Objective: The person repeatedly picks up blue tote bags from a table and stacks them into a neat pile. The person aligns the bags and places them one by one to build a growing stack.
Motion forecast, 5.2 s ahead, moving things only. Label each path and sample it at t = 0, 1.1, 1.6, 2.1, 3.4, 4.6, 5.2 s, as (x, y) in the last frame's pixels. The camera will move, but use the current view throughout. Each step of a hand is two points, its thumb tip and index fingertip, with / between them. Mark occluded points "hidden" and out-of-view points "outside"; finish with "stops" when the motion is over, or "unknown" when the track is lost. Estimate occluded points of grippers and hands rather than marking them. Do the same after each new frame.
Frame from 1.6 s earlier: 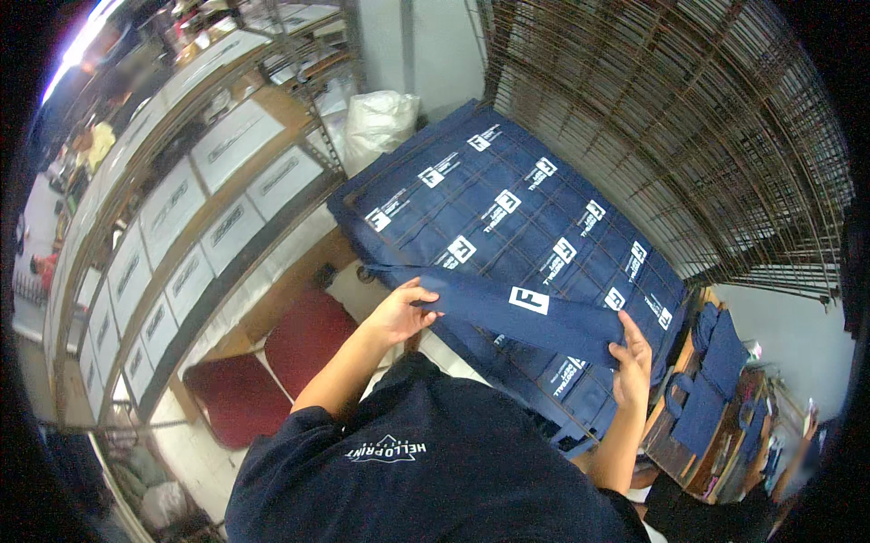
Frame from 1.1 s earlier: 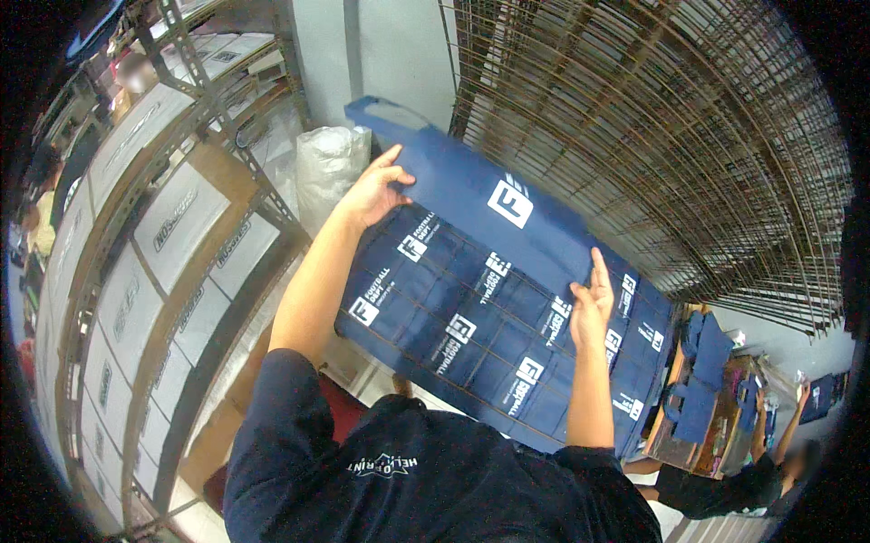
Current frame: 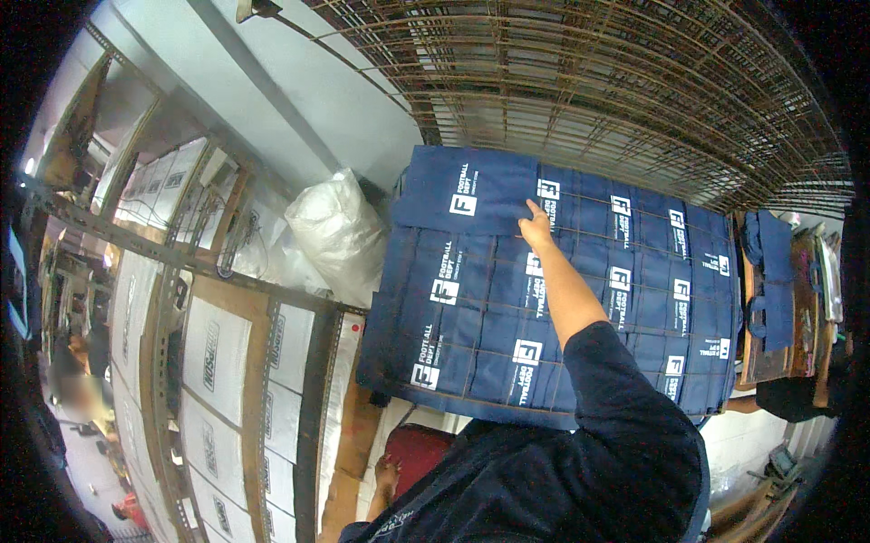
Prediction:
navy tote bag with white logo: hidden hidden hidden hidden (762, 314) (759, 353) (780, 350)
left hand: (392, 464)/(387, 455) (397, 460)/(391, 454) (399, 463)/(392, 457) (398, 465)/(387, 455) (477, 462)/(473, 457) (729, 452)/(737, 419) (787, 378)/(786, 359)
right hand: (521, 222)/(527, 201) (515, 224)/(523, 204) (515, 224)/(523, 203) (517, 224)/(526, 203) (753, 361)/(739, 359) unknown

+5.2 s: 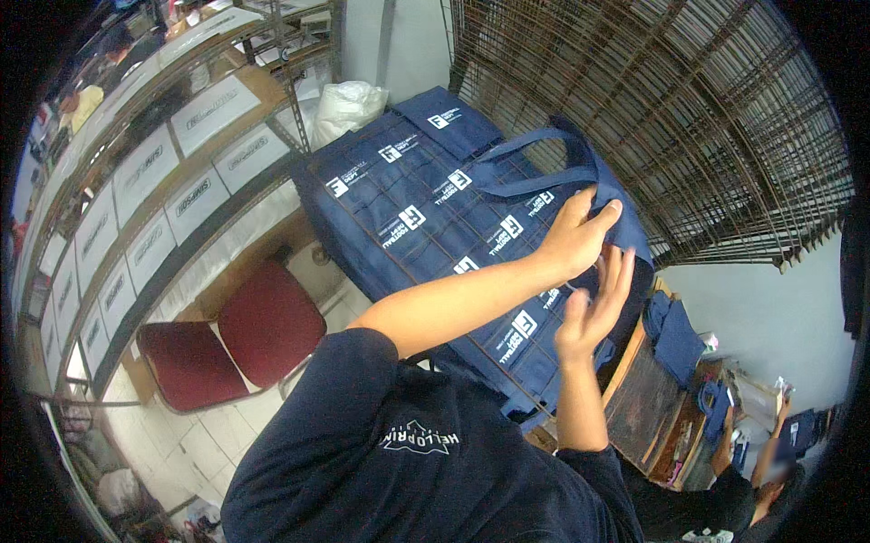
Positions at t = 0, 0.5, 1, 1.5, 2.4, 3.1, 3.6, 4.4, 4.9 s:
navy tote bag with white logo: (623, 231) (478, 221) (419, 143) (406, 158) (409, 154) (409, 155) (409, 150) (408, 142) (408, 142)
left hand: (614, 202)/(619, 205) (417, 158)/(431, 150) (362, 108)/(375, 101) (348, 144)/(347, 135) (350, 143)/(351, 133) (348, 145)/(350, 135) (342, 143)/(338, 129) (423, 247)/(431, 232) (496, 355)/(512, 334)
right hand: (581, 293)/(612, 252) (547, 296)/(538, 273) (463, 197)/(479, 182) (425, 205)/(446, 196) (429, 204)/(432, 199) (428, 204)/(431, 200) (432, 197)/(438, 195) (486, 266)/(492, 262) (580, 397)/(517, 335)

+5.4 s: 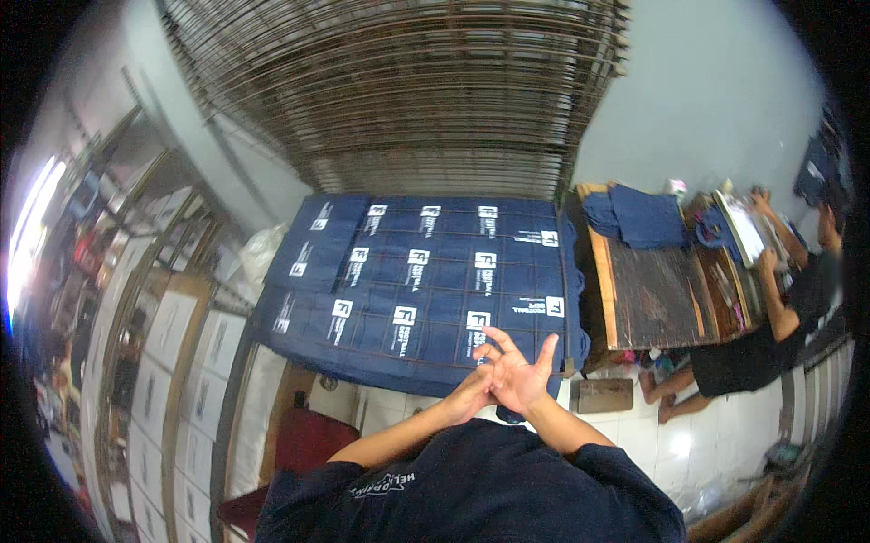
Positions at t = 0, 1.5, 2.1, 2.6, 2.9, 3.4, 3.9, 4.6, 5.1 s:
navy tote bag with white logo: hidden hidden (745, 224) (745, 224) (745, 224) (663, 221) (648, 225) (516, 282) (324, 265)
left hand: (485, 373)/(503, 375) (493, 358)/(497, 360) (386, 448)/(377, 444) (364, 449)/(360, 451) (334, 472)/(332, 477) (330, 486)/(332, 493) (391, 412)/(385, 410) (540, 222)/(531, 204) (369, 234)/(351, 212)
right hand: (563, 333)/(485, 328) (516, 327)/(488, 343) (597, 323)/(592, 329) (660, 308)/(647, 311) (664, 284)/(654, 293) (610, 282)/(622, 271) (630, 267)/(632, 256) (529, 192)/(526, 163) (519, 310)/(485, 318)

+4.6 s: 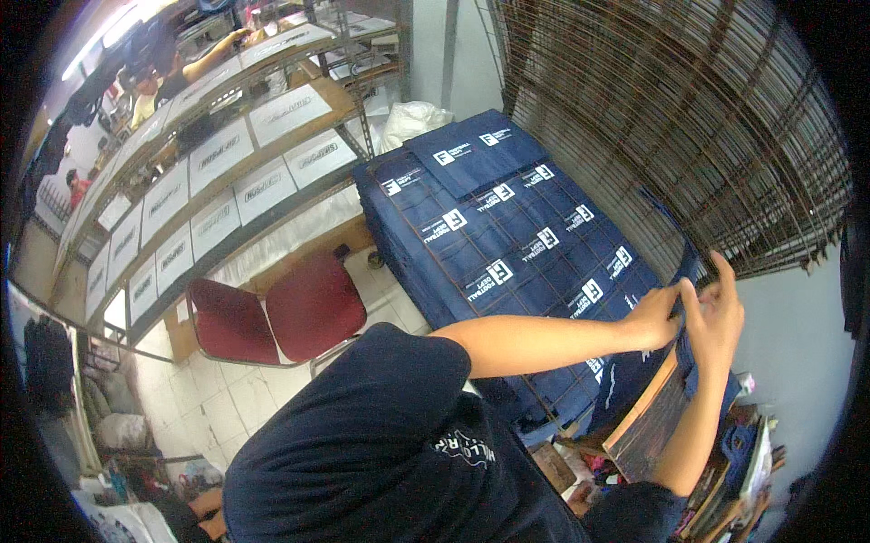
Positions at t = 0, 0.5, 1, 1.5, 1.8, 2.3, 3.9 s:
navy tote bag with white logo: (650, 346) (518, 182) (405, 98) (391, 152) (400, 158) (406, 161) (409, 177)
left hand: (678, 314)/(684, 294) (559, 193)/(557, 161) (413, 100)/(413, 91) (359, 191)/(355, 183) (359, 194)/(356, 180) (364, 189)/(354, 175) (351, 195)/(338, 191)
right hand: (699, 288)/(714, 265) (602, 360)/(571, 340) (488, 187)/(522, 186) (423, 236)/(445, 226) (425, 237)/(441, 231) (425, 230)/(434, 226) (512, 292)/(517, 295)

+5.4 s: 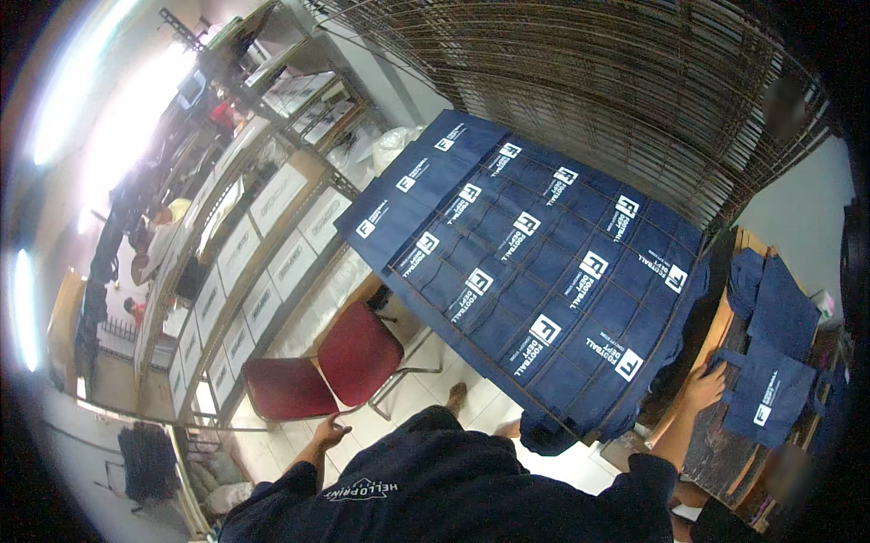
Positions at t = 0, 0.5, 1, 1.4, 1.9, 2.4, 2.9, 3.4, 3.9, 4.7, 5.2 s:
navy tote bag with white logo: (769, 396) (749, 412) (744, 375) (609, 488) (546, 344) (515, 278) (499, 160) (500, 158) (499, 152) stops
left hand: (351, 429)/(336, 414) (396, 386)/(392, 364) (575, 367)/(595, 397) (524, 312)/(598, 363) (472, 293)/(498, 268) (444, 260)/(470, 236) (443, 168)/(453, 146) (458, 166)/(457, 155) (455, 166)/(454, 157) (446, 158)/(441, 150) (419, 206)/(419, 195)

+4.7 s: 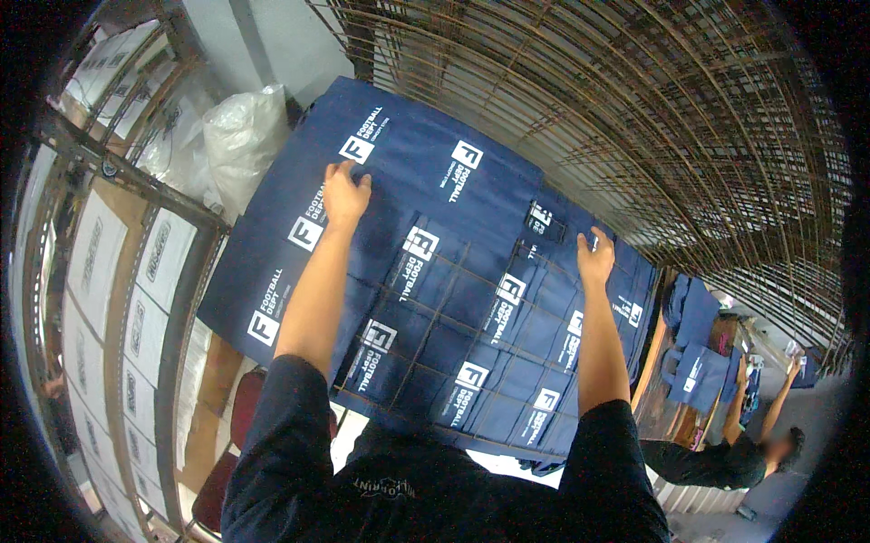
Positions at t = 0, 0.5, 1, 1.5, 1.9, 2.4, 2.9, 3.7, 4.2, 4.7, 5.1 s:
navy tote bag with white logo: (696, 376) (696, 376) (696, 376) (696, 376) (675, 392) (687, 464) (630, 474) (531, 228) (530, 221) stops
left hand: (363, 178)/(351, 163) (379, 312)/(369, 288) (443, 468)/(433, 451) outside/(396, 540) (535, 475)/(539, 456) (622, 410)/(620, 426) (584, 458)/(597, 431) (466, 232)/(466, 206) (460, 221)/(458, 203) stops
right hand: (583, 238)/(595, 228) (628, 385)/(633, 385) (639, 377)/(650, 374) (637, 377)/(649, 370) (677, 398)/(679, 391) outside/(729, 534) (735, 535)/(733, 521) (651, 286)/(648, 278) (639, 267)/(639, 260) (639, 261)/(640, 254) (633, 261)/(643, 251)

